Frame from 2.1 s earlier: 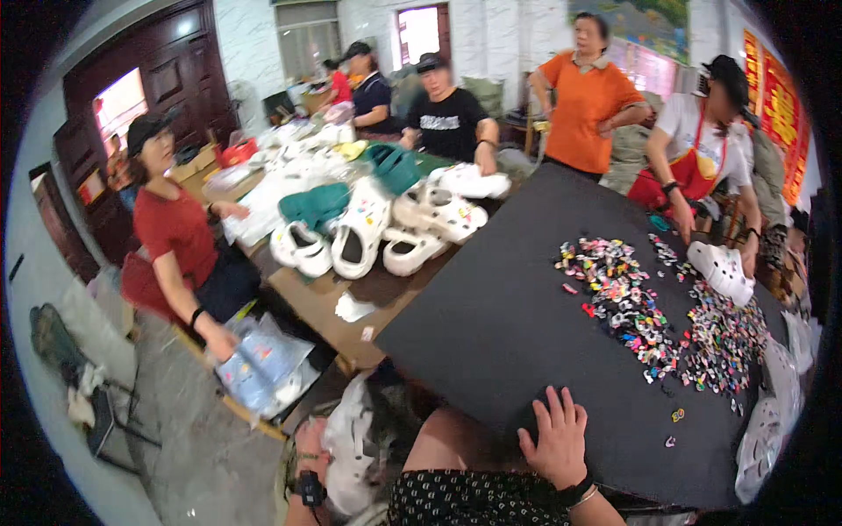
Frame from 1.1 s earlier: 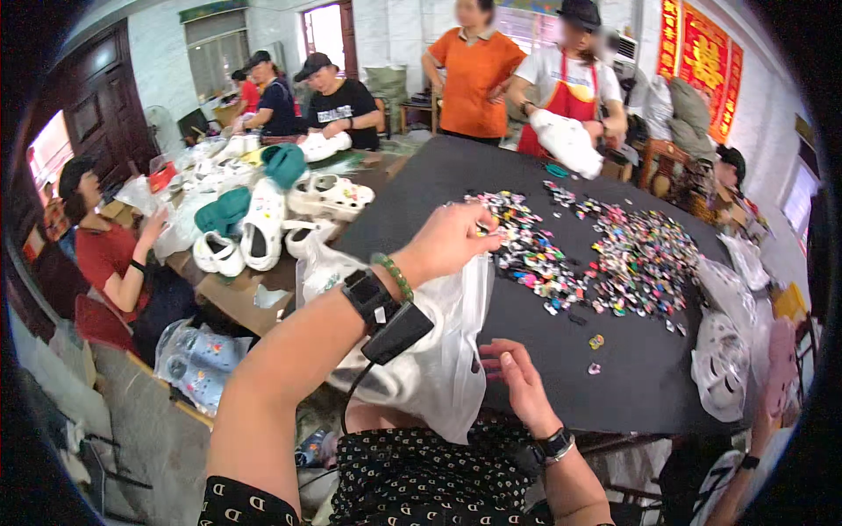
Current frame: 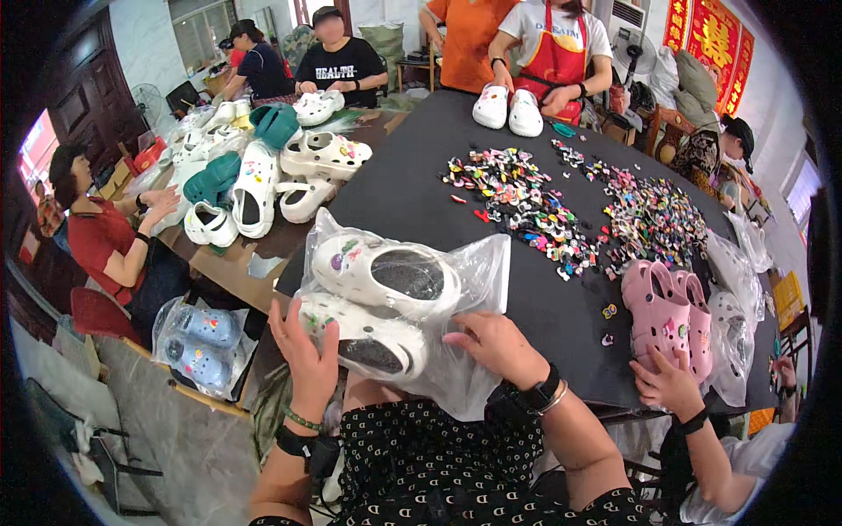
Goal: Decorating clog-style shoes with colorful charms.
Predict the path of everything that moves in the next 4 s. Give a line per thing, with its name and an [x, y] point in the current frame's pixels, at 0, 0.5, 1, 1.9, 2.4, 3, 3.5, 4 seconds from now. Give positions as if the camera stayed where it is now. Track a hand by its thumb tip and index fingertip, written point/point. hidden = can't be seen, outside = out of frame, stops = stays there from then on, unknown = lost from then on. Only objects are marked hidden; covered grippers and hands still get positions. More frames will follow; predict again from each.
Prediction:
clear plastic bag: [414, 309] [389, 312] [390, 312] [414, 340] [466, 382] [326, 348] [297, 275] [337, 261]
white clog with rainbow charm: [358, 337] [362, 339] [360, 339] [394, 372] [430, 427] [486, 397] [529, 267] [449, 271]
white clog with purple charm: [384, 272] [386, 277] [385, 272] [414, 305] [463, 348] [498, 308] [585, 257] [515, 285]
left hand: [330, 329]/[296, 303] [322, 329]/[296, 311] [318, 328]/[297, 310] [305, 322]/[317, 321] [379, 340]/[386, 338] [236, 302]/[247, 300] [246, 322]/[246, 326] [380, 363]/[357, 342]
right hand: [456, 339]/[461, 331] [472, 359]/[438, 337] [422, 361]/[394, 326] [465, 379]/[437, 366] [531, 428]/[497, 423] [593, 401]/[595, 383] [570, 294]/[591, 278] [478, 293]/[478, 272]

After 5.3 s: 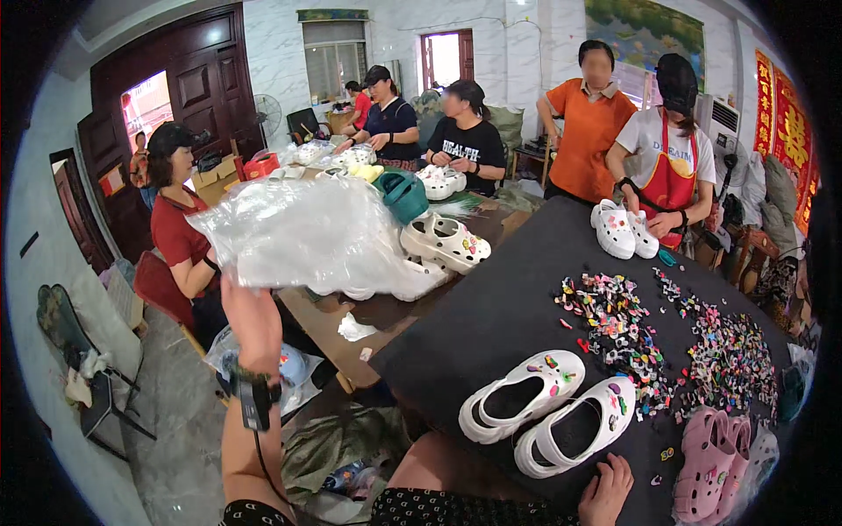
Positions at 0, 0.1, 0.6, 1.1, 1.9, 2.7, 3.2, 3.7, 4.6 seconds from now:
clear plastic bag: [316, 237] [288, 190] [351, 192] [393, 206] [382, 220] [382, 220] hidden hidden hidden
white clog with rainbow charm: [522, 394] [522, 394] [522, 394] [522, 394] [524, 380] [531, 369] stops
white clog with purple charm: [576, 426] [576, 426] [576, 426] [576, 426] [575, 423] [517, 437] [515, 429] [505, 434] [504, 435]
green dinosaur charm: [621, 405] [621, 405] [621, 405] [621, 405] [620, 404] [535, 455] [535, 455] [541, 457] [546, 452]
left hand: [245, 271]/[243, 254] [236, 232]/[230, 219] [341, 227]/[304, 233] [366, 233]/[358, 217] [541, 430]/[541, 394] [494, 376]/[516, 368] [533, 428]/[512, 407] [520, 445]/[536, 425] [518, 446]/[538, 424]
right hand: [597, 479]/[604, 463] [598, 480]/[605, 463] [594, 488]/[602, 469] [585, 486]/[594, 467] [582, 482]/[594, 463] [583, 479]/[596, 463] [514, 484]/[546, 459] [516, 472]/[549, 446] [529, 463]/[543, 447]

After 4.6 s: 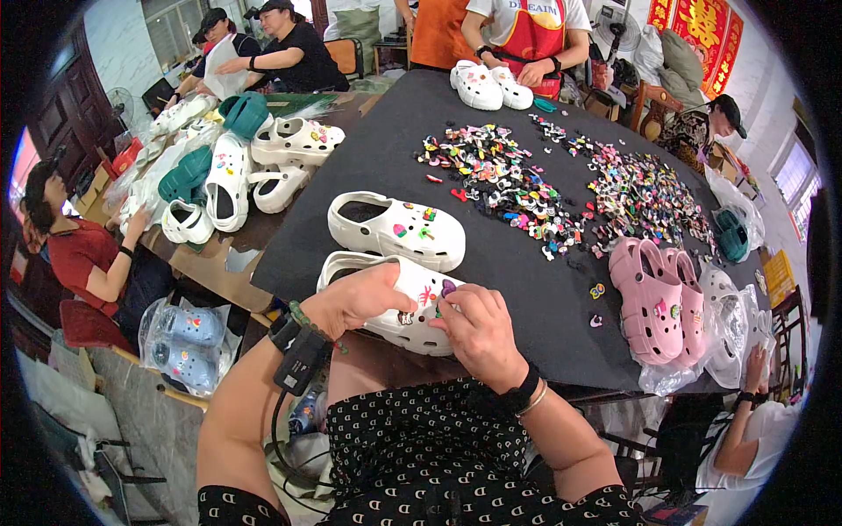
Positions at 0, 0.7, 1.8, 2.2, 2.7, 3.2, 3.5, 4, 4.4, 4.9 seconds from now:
green dinosaur charm: [443, 308] [530, 250] hidden hidden hidden hidden hidden hidden hidden hidden
small green charm: [425, 233] [425, 233] hidden hidden [425, 231] hidden hidden hidden hidden [455, 194]
left hand: [417, 312]/[433, 284] [421, 290]/[408, 277] [408, 217]/[386, 216] [404, 223]/[392, 222] [408, 220]/[392, 220] [413, 220]/[396, 215] stops
right hand: [436, 327]/[443, 305] [528, 251]/[527, 247] [426, 256]/[430, 229] [428, 239]/[431, 231] [426, 241]/[435, 227] [427, 239]/[431, 234] [426, 235]/[420, 230] [424, 244]/[429, 225] [426, 238]/[430, 236] [451, 206]/[458, 220]

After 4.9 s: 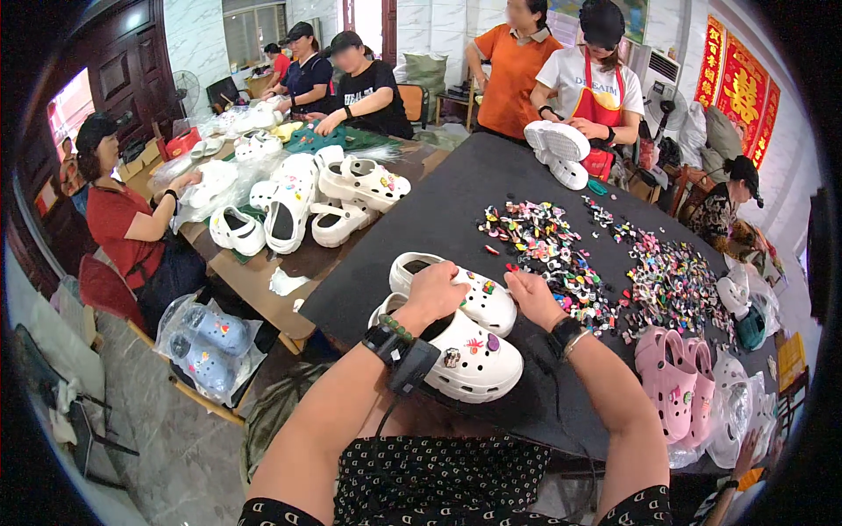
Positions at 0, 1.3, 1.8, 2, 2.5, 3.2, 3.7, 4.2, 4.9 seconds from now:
white clog with rainbow charm: [455, 291] [453, 291] [449, 290] [432, 287] [369, 142] [304, 134] hidden hidden hidden
white clog with purple charm: [455, 354] [455, 354] [444, 349] [441, 356] [366, 183] [286, 172] hidden hidden hidden
left hand: [467, 287]/[454, 276] [397, 317]/[419, 272] [401, 307]/[397, 291] [392, 312]/[385, 305] [315, 161]/[300, 159] [381, 254]/[373, 237] [473, 369]/[472, 345] [467, 365]/[468, 343] [480, 370]/[481, 346]
right hand: [503, 278]/[506, 292] [578, 356]/[582, 345] [559, 380]/[561, 370] [559, 382]/[561, 372] [560, 386]/[564, 377] [559, 383]/[562, 375] [549, 381]/[551, 370] [678, 365]/[687, 352] [679, 375]/[693, 372]

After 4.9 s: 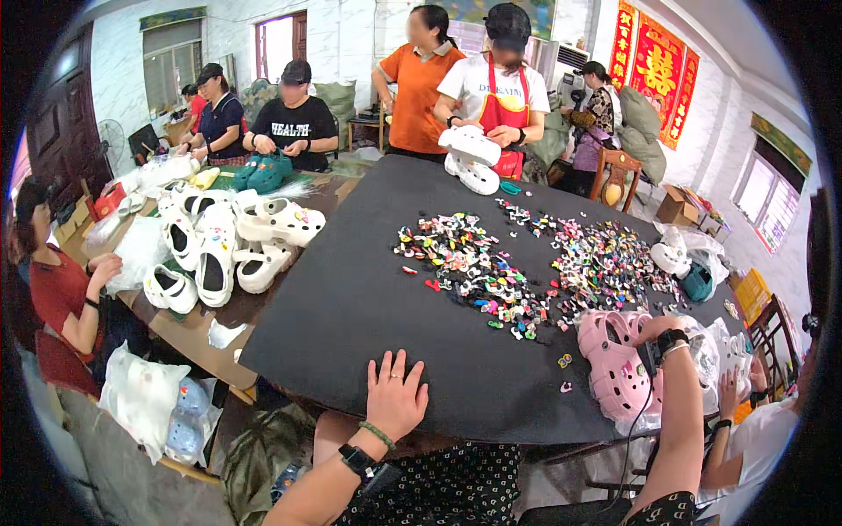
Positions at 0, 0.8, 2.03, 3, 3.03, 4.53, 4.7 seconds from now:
pink clog with magenta charm: [613, 366] [517, 360] [441, 399] [412, 371] [414, 369] [418, 375] [419, 375]
pink clog with pale charms: [646, 355] [532, 291] [445, 318] stops
left hand: [424, 387]/[420, 363] [402, 376]/[402, 361] [387, 377]/[376, 367] [432, 350]/[434, 352] [431, 349]/[434, 351] [445, 371]/[449, 359] [445, 372]/[450, 361]
right hand: [633, 347]/[648, 341] [552, 324]/[556, 323] [501, 428]/[522, 376] [452, 411]/[484, 360] [452, 412]/[482, 360] [523, 329]/[525, 324] [514, 336]/[513, 327]

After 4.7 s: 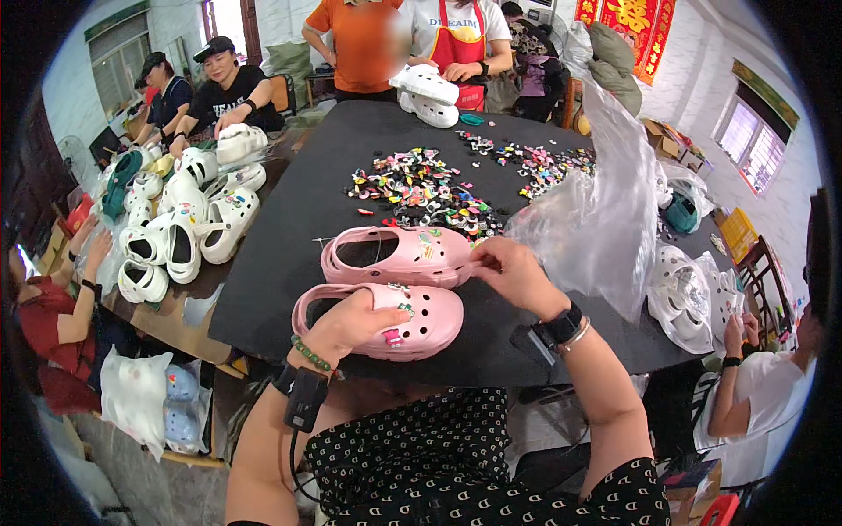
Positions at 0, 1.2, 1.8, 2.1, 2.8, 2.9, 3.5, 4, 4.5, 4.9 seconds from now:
pink clog with magenta charm: [382, 322] [379, 326] [380, 318] [378, 317] [347, 313] stops
small pale green charm: [476, 264] [424, 322] [430, 308] [430, 315] hidden hidden hidden hidden hidden hidden
small teal charm: hidden hidden hidden hidden hidden hidden hidden [486, 249] [472, 253] [456, 268]
left hand: [405, 316]/[411, 304] [407, 332]/[413, 316] [407, 310]/[401, 299] [408, 307]/[399, 295] [405, 244]/[380, 252] [412, 240]/[388, 256] [412, 267]/[402, 268] [418, 277]/[403, 274] [418, 271]/[406, 264] [417, 270]/[409, 266]
right hand: [478, 270]/[476, 260] [427, 321]/[421, 266] [425, 311]/[425, 284] [432, 317]/[435, 280] [384, 355]/[404, 282] [391, 357]/[404, 286] [496, 269]/[505, 260] [483, 264]/[490, 256] [472, 262]/[473, 251] [462, 271]/[458, 263]

